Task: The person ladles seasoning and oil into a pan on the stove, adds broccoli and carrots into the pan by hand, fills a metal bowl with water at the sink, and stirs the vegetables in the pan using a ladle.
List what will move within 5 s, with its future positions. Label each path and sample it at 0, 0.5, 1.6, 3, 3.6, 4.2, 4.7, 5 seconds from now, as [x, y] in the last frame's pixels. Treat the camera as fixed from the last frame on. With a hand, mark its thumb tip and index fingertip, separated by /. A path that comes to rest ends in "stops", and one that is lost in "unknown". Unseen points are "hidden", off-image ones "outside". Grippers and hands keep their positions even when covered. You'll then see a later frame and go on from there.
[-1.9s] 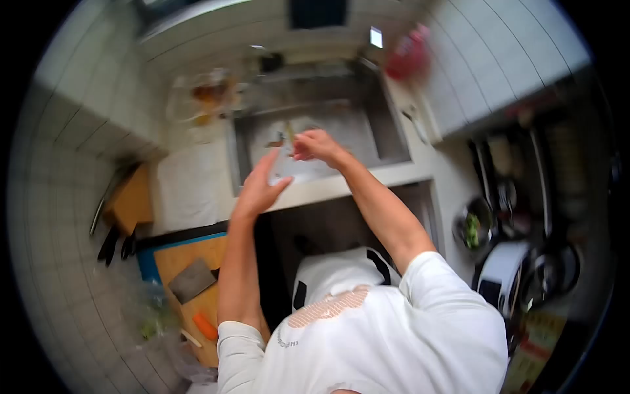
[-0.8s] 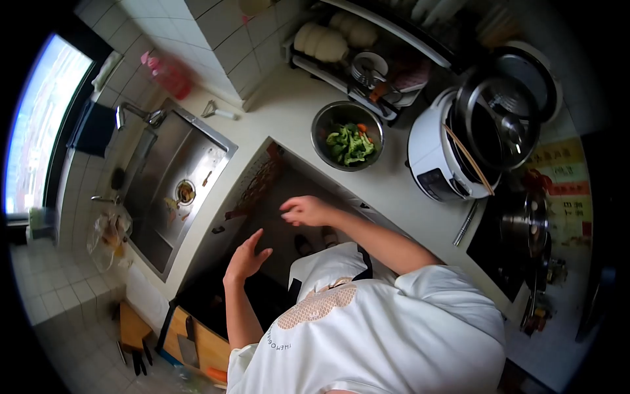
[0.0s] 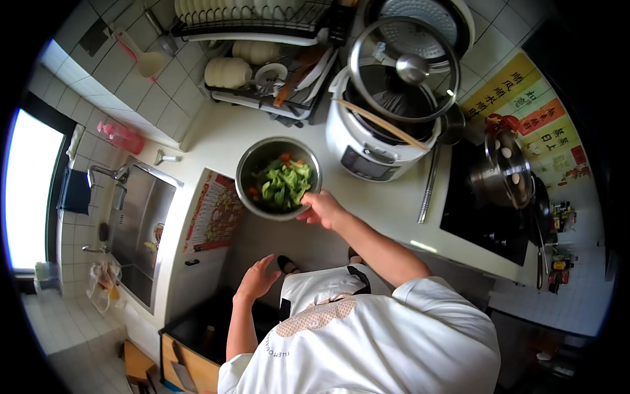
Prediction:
metal bowl of broccoli and carrots: [279, 178] [375, 236] [450, 293] [506, 296] [530, 294] [541, 249] [544, 241] [544, 240]
left hand: [279, 274]/[272, 255] [375, 291]/[366, 275] [438, 312]/[434, 305] [463, 319]/[457, 313] [460, 337]/[455, 333] [494, 329]/[489, 325] [499, 331]/[493, 328] [500, 329]/[494, 325]
right hand: [303, 199]/[299, 202] [390, 249]/[385, 254] [456, 299]/[451, 299] [507, 305]/[502, 304] [525, 307]/[522, 306] [538, 259]/[536, 259] [542, 249]/[539, 252] [546, 268]/[539, 269]

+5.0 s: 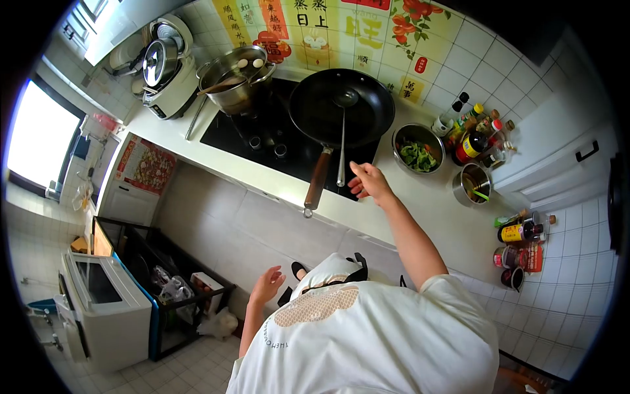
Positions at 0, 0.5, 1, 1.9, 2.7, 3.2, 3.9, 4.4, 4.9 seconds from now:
long metal ladle: [344, 136] [356, 133] [349, 132] [334, 143] stops
left hand: [284, 277]/[279, 268] [266, 275]/[263, 266] [261, 274]/[258, 265] outside [212, 301]/[214, 280] [243, 310]/[243, 307] [263, 311]/[262, 308] [268, 327]/[265, 325] [278, 315]/[276, 311]
right hand: [352, 164]/[353, 175] [349, 164]/[350, 163] [349, 175]/[352, 171] [341, 191]/[339, 189] [279, 234]/[279, 228] [275, 250]/[276, 248] [333, 258]/[333, 254] [358, 258]/[357, 254] [366, 256]/[365, 251]

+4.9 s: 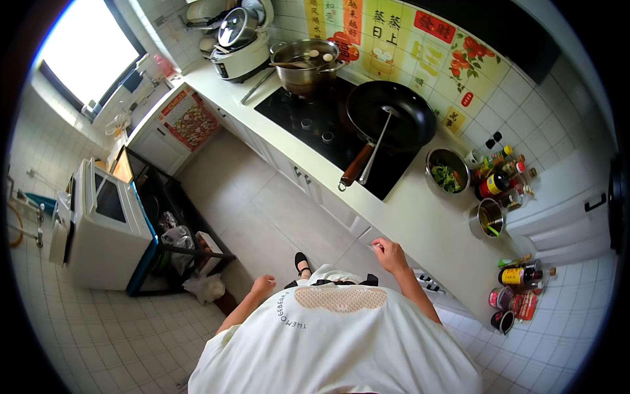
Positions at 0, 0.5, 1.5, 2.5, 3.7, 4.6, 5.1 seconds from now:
long metal ladle: [378, 143] [378, 143] [400, 141] [394, 135] [384, 144] stops
right hand: [377, 247]/[376, 244] [382, 168]/[387, 169] [394, 164]/[393, 173] [392, 168]/[393, 171] [382, 185]/[379, 187] [368, 221]/[368, 221] [365, 231]/[365, 227]

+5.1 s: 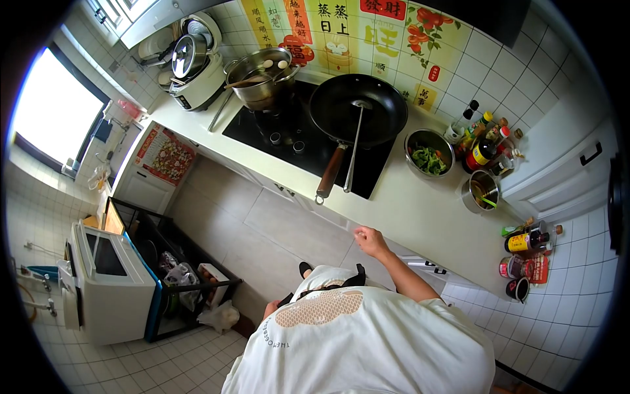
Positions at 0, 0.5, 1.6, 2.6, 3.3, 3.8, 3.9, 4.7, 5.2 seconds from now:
left hand: [287, 308]/[283, 304] [291, 307]/[288, 304] [290, 307]/[287, 303] [295, 308]/[292, 305] [293, 311]/[290, 312] [280, 282]/[278, 280] [278, 284]/[276, 282] [295, 286]/[292, 283] [296, 285]/[295, 284]
right hand: [356, 235]/[355, 231] [361, 238]/[360, 235] [361, 241]/[359, 239] [364, 246]/[365, 247] [371, 255]/[372, 255] [365, 249]/[366, 247] [364, 249]/[366, 248] [396, 247]/[396, 248] [415, 249]/[415, 248]

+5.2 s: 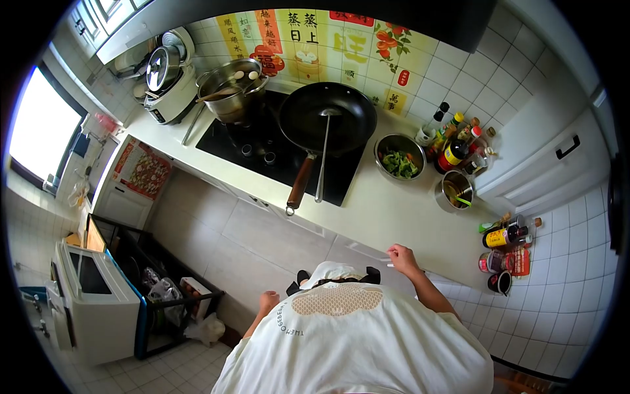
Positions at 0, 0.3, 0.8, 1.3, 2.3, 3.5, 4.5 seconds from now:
left hand: [276, 294]/[275, 293] [274, 291]/[273, 290] [273, 290]/[271, 289] [273, 295]/[271, 294] [273, 294]/[271, 291] [293, 281]/[290, 278] [292, 280]/[289, 277]
right hand: [389, 252]/[390, 251] [390, 251]/[391, 250] [390, 256]/[391, 255] [386, 257]/[386, 256] [454, 244]/[455, 244] [503, 286]/[502, 287] [509, 289]/[510, 289]

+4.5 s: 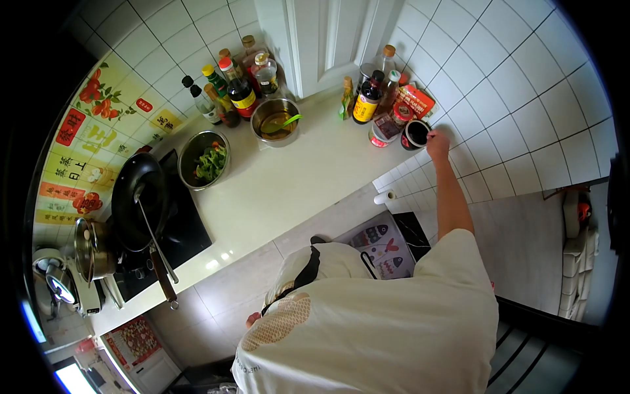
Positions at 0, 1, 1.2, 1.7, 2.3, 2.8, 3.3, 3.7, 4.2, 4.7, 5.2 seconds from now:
small metal spoon: [424, 136] [425, 140] [425, 140] [421, 136] [425, 142] [424, 135] [244, 117] [137, 190] [135, 203] [273, 141] [426, 135]
left hand: [259, 312]/[256, 311] [258, 308]/[256, 305] [259, 310]/[256, 308] [259, 310]/[257, 310] [260, 308]/[257, 307] [261, 310]/[258, 309] [265, 319]/[262, 318] [278, 344]/[279, 343] [269, 344]/[271, 344] [258, 330]/[257, 329] [249, 305]/[247, 303]
right hand: [429, 135]/[429, 134] [435, 142]/[434, 142] [435, 141]/[434, 142] [423, 134]/[422, 134] [434, 144]/[433, 143] [434, 136]/[434, 136] [265, 112]/[264, 110] [141, 177]/[142, 177] [136, 197]/[136, 195] [284, 144]/[284, 144] [432, 140]/[434, 139]

